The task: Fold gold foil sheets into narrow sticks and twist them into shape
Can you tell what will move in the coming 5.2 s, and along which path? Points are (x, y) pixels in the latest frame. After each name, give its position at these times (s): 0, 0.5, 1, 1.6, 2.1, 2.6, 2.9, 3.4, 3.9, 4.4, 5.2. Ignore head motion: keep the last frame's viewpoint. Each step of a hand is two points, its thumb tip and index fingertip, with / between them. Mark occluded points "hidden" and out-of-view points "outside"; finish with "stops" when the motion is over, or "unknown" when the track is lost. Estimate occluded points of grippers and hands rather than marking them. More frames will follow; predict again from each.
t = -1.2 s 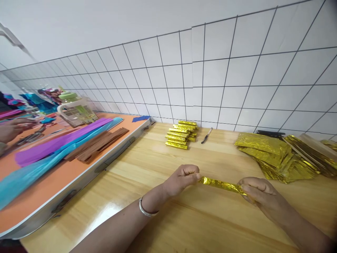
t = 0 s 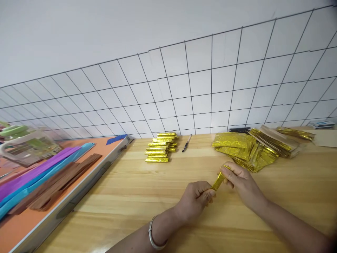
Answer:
folded gold foil stick: (218, 181) (219, 182) (212, 176) (204, 191) (205, 182) (206, 178) stops
left hand: (215, 190)/(212, 202) (216, 195)/(213, 208) (205, 179)/(208, 192) (201, 178)/(201, 178) (199, 175)/(191, 162) (198, 174)/(190, 168) (198, 174)/(190, 169) (197, 172)/(190, 170) (197, 173)/(190, 171) (198, 173)/(192, 170) (196, 173)/(194, 170)
right hand: (222, 167)/(223, 177) (228, 162)/(224, 172) (212, 175)/(216, 186) (203, 191)/(200, 198) (209, 179)/(206, 178) (210, 181)/(210, 167) (212, 180)/(211, 169) (212, 183)/(208, 177) (214, 182)/(207, 177) (215, 178)/(209, 171) (215, 180)/(209, 173)

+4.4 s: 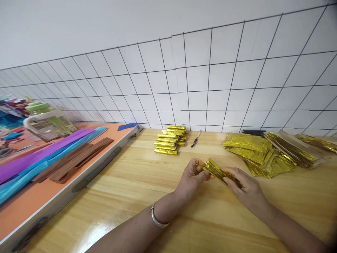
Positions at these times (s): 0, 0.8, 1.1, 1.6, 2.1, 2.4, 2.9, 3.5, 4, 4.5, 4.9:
folded gold foil stick: (220, 175) (218, 176) (218, 177) (218, 179) (217, 179) (216, 180) (216, 180) (214, 180) (215, 179) stops
right hand: (228, 179)/(222, 171) (227, 181)/(221, 173) (226, 182)/(220, 175) (226, 182)/(220, 176) (226, 183)/(220, 177) (224, 184)/(219, 178) (224, 183)/(219, 177) (223, 186)/(217, 180) (226, 186)/(219, 178) stops

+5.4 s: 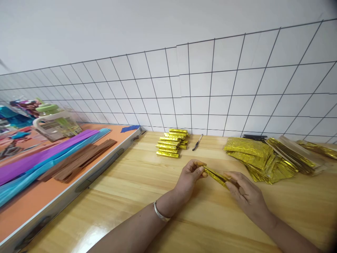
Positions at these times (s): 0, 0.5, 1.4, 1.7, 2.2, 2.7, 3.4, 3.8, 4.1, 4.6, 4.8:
folded gold foil stick: (217, 178) (219, 168) (226, 174) (224, 179) (223, 183) stops
left hand: (204, 168)/(205, 166) (199, 165)/(199, 162) (214, 190)/(216, 186) (216, 195)/(217, 194) (221, 183)/(225, 178) (220, 183)/(226, 180) (218, 182)/(224, 177) stops
right hand: (230, 185)/(225, 175) (234, 175)/(238, 171) (239, 173)/(240, 165) (235, 177)/(235, 169) (233, 186)/(227, 178) (231, 186)/(228, 184) (230, 185)/(225, 183) (229, 185)/(224, 185) (228, 184)/(223, 183) (229, 185)/(225, 184) (229, 186)/(225, 186)

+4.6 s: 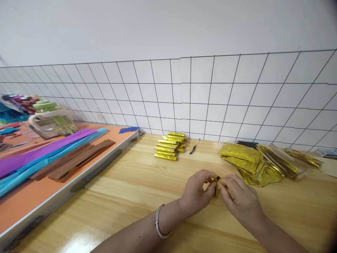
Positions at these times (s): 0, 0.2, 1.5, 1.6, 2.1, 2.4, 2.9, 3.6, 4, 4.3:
folded gold foil stick: (217, 186) (217, 186) (221, 182) (219, 182) (215, 186) (213, 185) (209, 180) (212, 184) (212, 189) (210, 189)
left hand: (214, 184)/(218, 179) (214, 185)/(217, 179) (217, 195)/(216, 186) (213, 190)/(214, 184) (208, 188)/(212, 187) (208, 186)/(211, 179) (209, 178)/(206, 168) (214, 191)/(209, 175) (213, 190)/(211, 175) (212, 189)/(212, 175)
right hand: (223, 186)/(220, 185) (223, 187)/(219, 186) (221, 184)/(220, 179) (222, 184)/(222, 180) (222, 190)/(218, 186) (221, 188)/(219, 186) (215, 190)/(214, 195) (217, 195)/(216, 189) (216, 193)/(214, 191) (215, 195)/(214, 192)

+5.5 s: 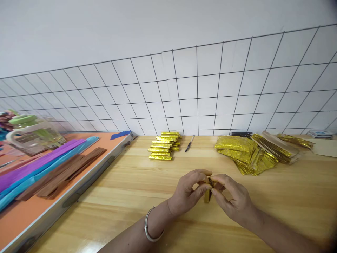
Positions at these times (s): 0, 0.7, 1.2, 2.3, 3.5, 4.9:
left hand: (210, 187)/(210, 185) (209, 185)/(210, 184) (210, 190)/(212, 191) (207, 188)/(210, 189) (203, 182)/(204, 185) (207, 185)/(211, 184)
right hand: (216, 191)/(212, 180) (219, 191)/(211, 176) (221, 186)/(212, 179) (217, 187)/(213, 179) (214, 186)/(212, 188) (218, 186)/(210, 180)

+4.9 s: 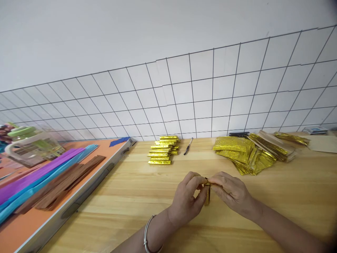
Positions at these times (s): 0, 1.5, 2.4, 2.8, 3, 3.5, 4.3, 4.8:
folded gold foil stick: (207, 191) (208, 192) (210, 189) (210, 188) (211, 186) (213, 184) (211, 176) (207, 179)
left hand: (205, 188)/(208, 186) (204, 192)/(207, 189) (210, 195)/(208, 194) (210, 195)/(207, 193) (209, 193)/(207, 192) (210, 193)/(207, 191) (206, 188)/(202, 180) (203, 186)/(201, 179)
right hand: (216, 188)/(208, 182) (217, 189)/(210, 185) (217, 189)/(215, 194) (215, 189)/(215, 191) (214, 188)/(213, 185) (211, 190)/(208, 183) (222, 169)/(221, 169) (216, 174)/(212, 170)

